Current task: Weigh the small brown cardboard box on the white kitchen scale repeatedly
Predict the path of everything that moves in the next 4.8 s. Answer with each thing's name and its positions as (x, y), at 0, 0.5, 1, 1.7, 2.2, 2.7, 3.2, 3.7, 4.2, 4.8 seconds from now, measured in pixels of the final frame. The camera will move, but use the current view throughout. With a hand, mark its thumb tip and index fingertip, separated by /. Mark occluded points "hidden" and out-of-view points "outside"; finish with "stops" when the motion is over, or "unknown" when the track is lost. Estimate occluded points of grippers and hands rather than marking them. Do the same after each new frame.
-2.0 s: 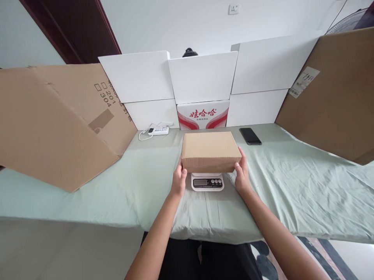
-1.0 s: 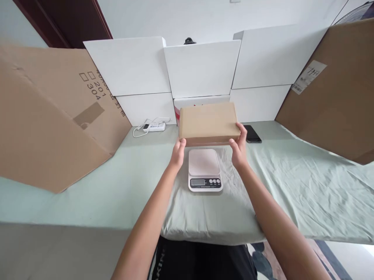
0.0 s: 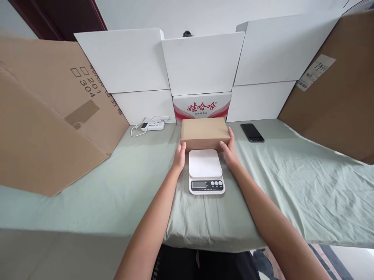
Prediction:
small brown cardboard box: (205, 133) (206, 134) (205, 134) (209, 136) (210, 151) (210, 151) (211, 152) (210, 151) (206, 127) (204, 131)
left hand: (184, 140)/(186, 136) (184, 140)/(186, 137) (183, 139)/(186, 136) (177, 156)/(182, 140) (177, 171)/(184, 156) (178, 171)/(184, 155) (174, 170)/(177, 153) (179, 172)/(184, 154) (179, 134)/(180, 126) (182, 137)/(181, 130)
right hand: (220, 142)/(228, 127) (221, 142)/(229, 128) (218, 142)/(227, 129) (227, 157)/(244, 134) (226, 168)/(241, 148) (227, 168)/(241, 151) (233, 168)/(247, 148) (232, 168)/(242, 147) (224, 137)/(234, 120) (218, 139)/(227, 124)

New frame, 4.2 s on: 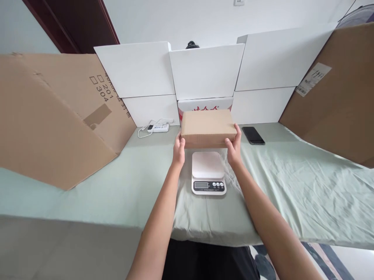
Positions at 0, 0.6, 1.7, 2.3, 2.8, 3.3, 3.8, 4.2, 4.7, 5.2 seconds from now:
small brown cardboard box: (208, 128) (206, 132) (206, 135) (208, 128) (211, 148) (211, 151) (211, 151) (212, 151) (213, 151) (209, 124)
left hand: (183, 135)/(184, 127) (186, 137)/(185, 132) (184, 137)/(182, 134) (185, 139)/(186, 130) (184, 165)/(187, 152) (185, 165)/(188, 153) (185, 166)/(187, 153) (179, 165)/(176, 151) (183, 166)/(186, 153) (180, 134)/(188, 132)
right hand: (225, 138)/(235, 122) (219, 140)/(229, 127) (222, 140)/(229, 129) (225, 140)/(236, 121) (228, 165)/(239, 145) (228, 166)/(239, 146) (229, 165)/(239, 146) (240, 163)/(250, 146) (235, 165)/(241, 146) (233, 140)/(238, 122)

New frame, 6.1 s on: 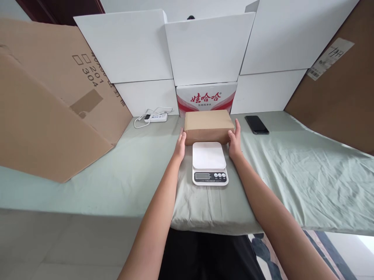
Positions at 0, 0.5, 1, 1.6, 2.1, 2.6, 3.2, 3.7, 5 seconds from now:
small brown cardboard box: (209, 127) (209, 126) (212, 119) (215, 140) (214, 141) (214, 142) (214, 141) (214, 141) (209, 126)
right hand: (228, 131)/(235, 119) (227, 131)/(232, 120) (229, 131)/(238, 115) (233, 159)/(246, 138) (233, 157)/(243, 136) (233, 158)/(243, 137) (236, 157)/(244, 137) (239, 156)/(247, 137) (225, 132)/(233, 119)

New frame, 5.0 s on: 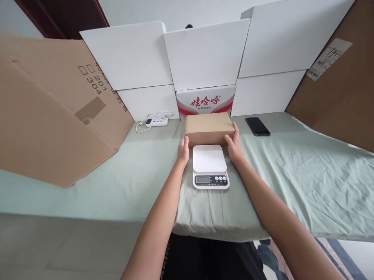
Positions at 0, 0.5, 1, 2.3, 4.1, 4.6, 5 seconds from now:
small brown cardboard box: (209, 129) (210, 129) (210, 128) (213, 144) (210, 129) stops

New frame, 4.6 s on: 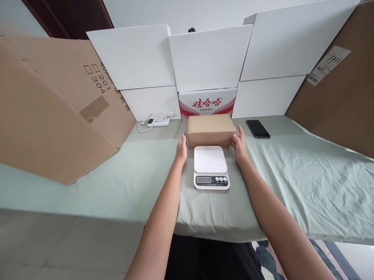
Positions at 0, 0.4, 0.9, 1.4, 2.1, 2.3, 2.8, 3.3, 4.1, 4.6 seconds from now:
small brown cardboard box: (211, 131) (211, 128) (215, 139) (215, 147) (215, 146) (216, 146) (216, 146) (219, 114) (210, 131) (211, 131)
right hand: (233, 134)/(238, 126) (226, 135)/(231, 123) (235, 152)/(242, 132) (235, 163)/(243, 144) (235, 162)/(244, 143) (235, 162)/(244, 143) (242, 160)/(251, 141) (242, 132)/(254, 109) unknown

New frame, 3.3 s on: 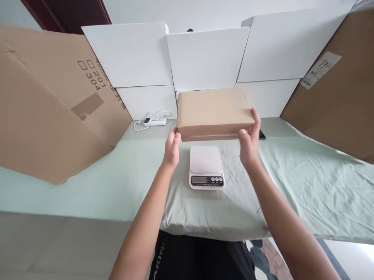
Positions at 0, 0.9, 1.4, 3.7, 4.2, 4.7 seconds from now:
small brown cardboard box: (215, 114) (207, 131) (208, 131) (211, 146) stops
left hand: (179, 133)/(184, 126) (168, 132)/(171, 130) (179, 134)/(182, 132) unknown

